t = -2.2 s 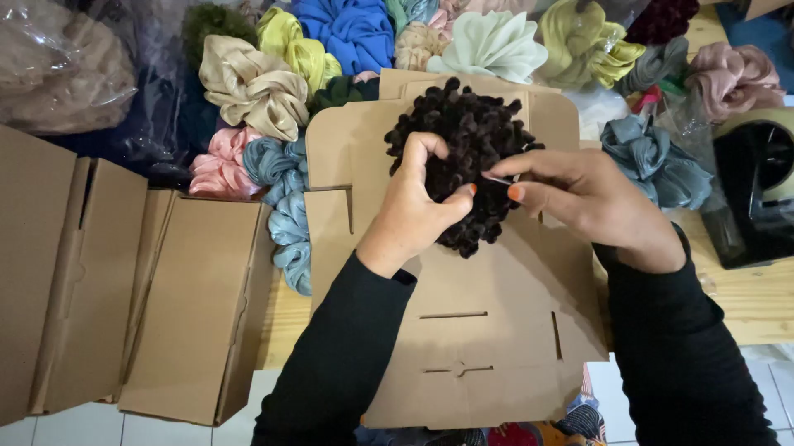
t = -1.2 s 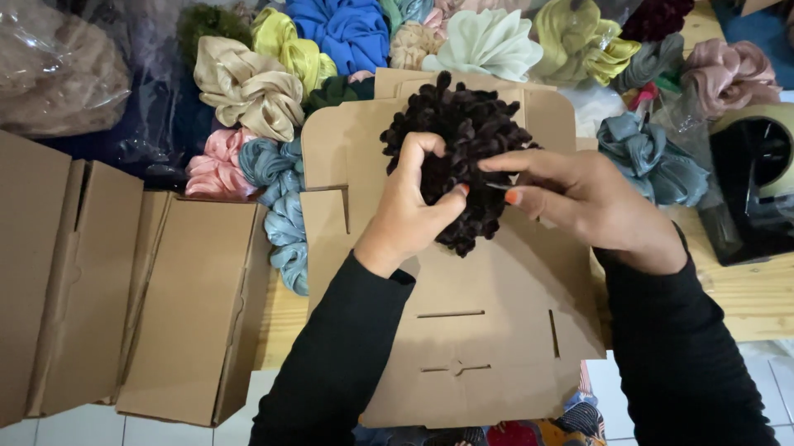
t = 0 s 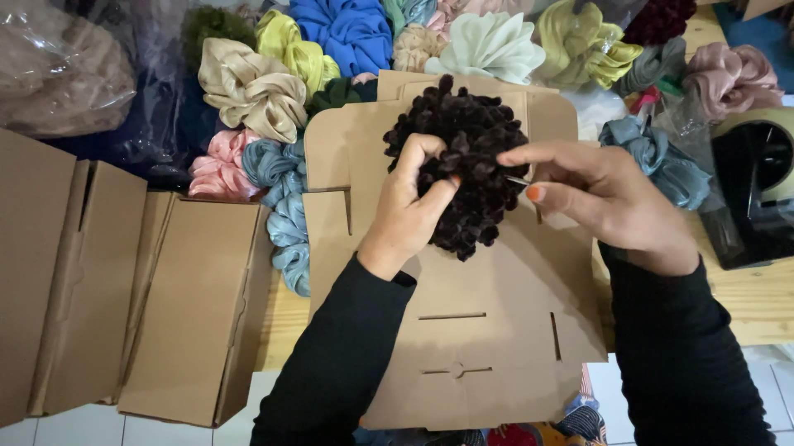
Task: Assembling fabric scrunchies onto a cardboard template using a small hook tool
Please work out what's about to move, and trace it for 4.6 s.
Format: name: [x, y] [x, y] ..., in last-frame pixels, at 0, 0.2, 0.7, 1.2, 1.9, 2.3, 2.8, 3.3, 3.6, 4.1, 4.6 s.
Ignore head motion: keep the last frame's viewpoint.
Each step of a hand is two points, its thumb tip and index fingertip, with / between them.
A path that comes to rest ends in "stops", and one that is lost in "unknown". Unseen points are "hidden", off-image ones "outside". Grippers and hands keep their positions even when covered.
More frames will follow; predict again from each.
small metal hook tool: [517, 181] [502, 202] [494, 184] [511, 182] [494, 190] [493, 184] [498, 178] [497, 199] [496, 190] [496, 192] [498, 186]
left hand: [452, 178]/[442, 167] [453, 177]/[442, 172] [470, 184]/[446, 170] [457, 178]/[435, 163] [461, 176]/[429, 169] [458, 176]/[434, 165] [454, 176]/[434, 162] [462, 176]/[439, 171] [467, 183]/[436, 171] stops
right hand: [534, 194]/[503, 158] [505, 214]/[477, 177] [511, 194]/[485, 178] [525, 194]/[502, 175] [506, 199]/[480, 176] [511, 196]/[483, 176] [518, 190]/[491, 174] [508, 214]/[480, 176] [512, 201]/[485, 177] [511, 199]/[484, 172] [512, 199]/[487, 182]

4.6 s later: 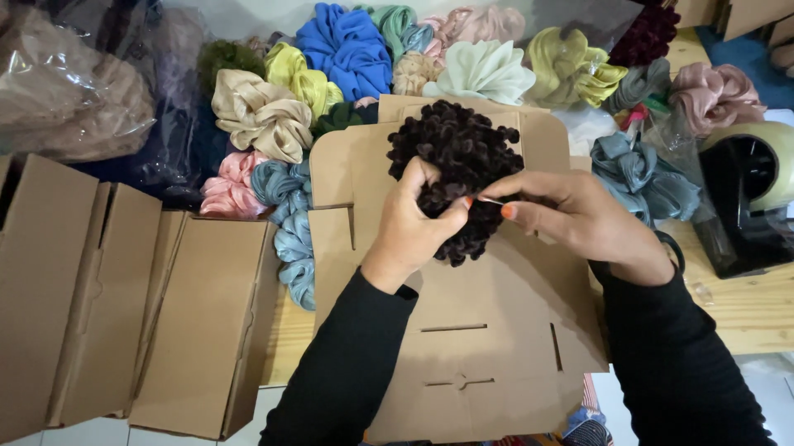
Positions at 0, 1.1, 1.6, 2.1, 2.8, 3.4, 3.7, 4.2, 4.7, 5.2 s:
small metal hook tool: [491, 201] [492, 193] [495, 186] [484, 209] [496, 185] [484, 212] [490, 200] [487, 196] [497, 189] [488, 210]
left hand: [464, 200]/[440, 186] [466, 208]/[444, 196] [455, 200]/[438, 188] [437, 189]/[435, 175] [451, 195]/[442, 183] [441, 180]/[437, 164] [460, 188]/[440, 160] [460, 194]/[444, 170] [454, 188]/[440, 162] [455, 184]/[437, 163]
right hand: [505, 213]/[481, 198] [504, 200]/[481, 187] [505, 195]/[484, 174] [505, 211]/[478, 186] [508, 193]/[490, 170] [494, 212]/[464, 182] [503, 207]/[478, 187] [499, 207]/[479, 192] [511, 196]/[486, 180] [501, 217]/[470, 197]

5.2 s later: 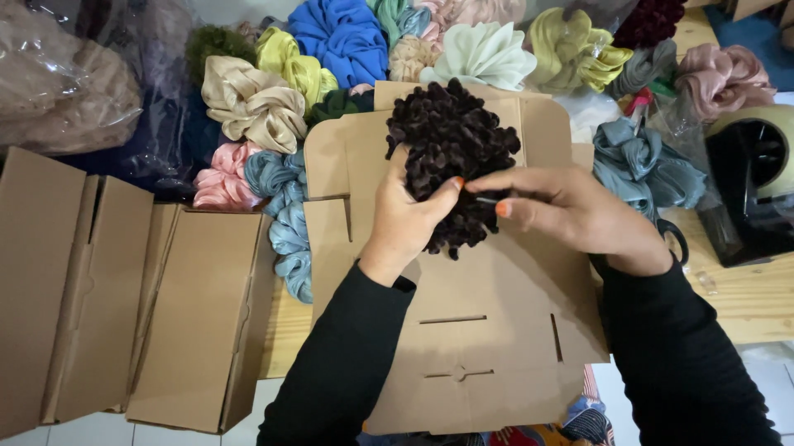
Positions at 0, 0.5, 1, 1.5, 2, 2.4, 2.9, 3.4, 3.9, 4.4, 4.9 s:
small metal hook tool: [488, 199] [502, 193] [495, 189] [495, 184] [487, 191] [495, 181] [501, 175] [472, 193] [496, 168] [488, 175] [490, 174]
left hand: [453, 173]/[434, 151] [463, 199]/[447, 155] [459, 200]/[451, 164] [456, 202]/[446, 166] [465, 197]/[455, 154] [457, 191]/[457, 168] [451, 197]/[453, 175] [458, 164]/[457, 175] [458, 181]/[449, 184] [464, 190]/[457, 181] [460, 185]/[454, 172]
right hand: [501, 206]/[468, 186] [517, 198]/[483, 181] [513, 192]/[483, 187] [512, 189]/[482, 183] [501, 200]/[478, 176] [509, 192]/[481, 176] [511, 187]/[490, 175] [485, 196]/[464, 188] [513, 177]/[486, 164] [502, 185]/[481, 178] [504, 183]/[489, 177]

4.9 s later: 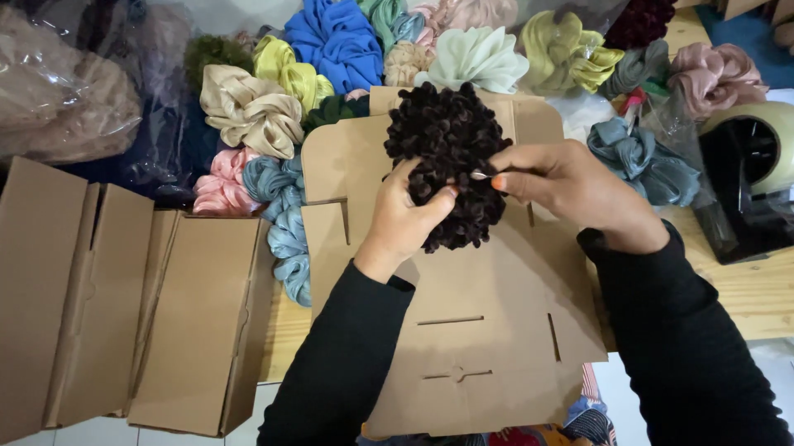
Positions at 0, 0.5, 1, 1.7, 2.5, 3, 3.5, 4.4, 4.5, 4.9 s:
small metal hook tool: [483, 176] [476, 191] [484, 177] [493, 166] [479, 183] [495, 180] [485, 182] [480, 188] [478, 197] [486, 181]
left hand: [454, 187]/[448, 175] [458, 188]/[448, 175] [451, 181]/[441, 172] [440, 181]/[401, 161] [443, 177]/[416, 159] [438, 171]/[418, 163] [436, 170]/[426, 168] [449, 183]/[430, 180] [449, 173]/[438, 141] [448, 182]/[434, 153]
right hand: [497, 184]/[482, 178] [495, 199]/[466, 168] [499, 184]/[474, 174] [507, 176]/[480, 151] [492, 192]/[467, 177] [512, 188]/[479, 178] [498, 189]/[472, 177] [495, 197]/[469, 176] [494, 205]/[465, 178] [498, 188]/[478, 179]

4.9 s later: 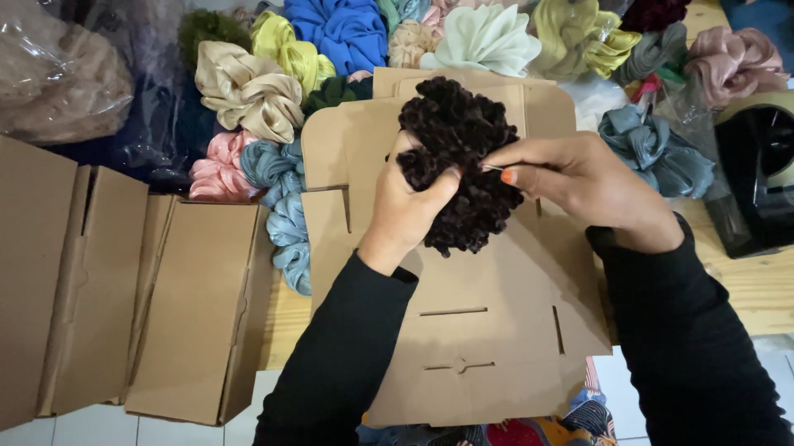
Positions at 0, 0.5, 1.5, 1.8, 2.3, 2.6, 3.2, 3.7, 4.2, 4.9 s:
small metal hook tool: [495, 167] [494, 182] [491, 168] [507, 160] [493, 170] [508, 165] [489, 175] [508, 170] [489, 192] [503, 163]
left hand: [454, 168]/[441, 137] [455, 165]/[436, 123] [453, 168]/[431, 129] [445, 167]/[421, 143] [452, 173]/[423, 140] [461, 174]/[425, 140] [456, 168]/[423, 129] [454, 172]/[428, 130] [456, 164]/[429, 121] [465, 186]/[438, 141]
right hand: [507, 175]/[486, 166] [509, 194]/[480, 162] [506, 174]/[479, 170] [516, 169]/[492, 156] [504, 178]/[484, 169] [520, 175]/[494, 143] [504, 188]/[476, 160] [521, 177]/[492, 169] [502, 203]/[472, 177] [521, 172]/[492, 161]

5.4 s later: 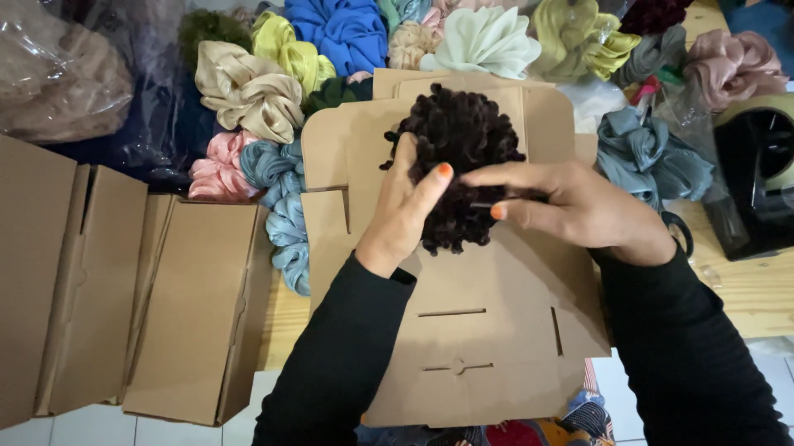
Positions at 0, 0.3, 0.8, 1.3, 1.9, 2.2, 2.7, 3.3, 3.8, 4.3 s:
small metal hook tool: [484, 204] [497, 178] [500, 167] [492, 185] [497, 170] [504, 162] [488, 181] [497, 166] [500, 168] [504, 163]
left hand: [444, 167]/[405, 131] [463, 178]/[446, 132] [456, 180]/[445, 128] [455, 170]/[430, 155] [458, 182]/[437, 148] [458, 183]/[436, 151] [472, 181]/[443, 151] [444, 166]/[438, 163] [445, 176]/[443, 151] [438, 173]/[432, 155]
right hand: [500, 214]/[468, 179] [516, 187]/[484, 176] [518, 178]/[492, 164] [507, 195]/[482, 169] [511, 180]/[487, 169] [515, 170]/[491, 163] [504, 187]/[477, 159] [509, 176]/[485, 160] [523, 179]/[494, 157] [517, 171]/[490, 158]

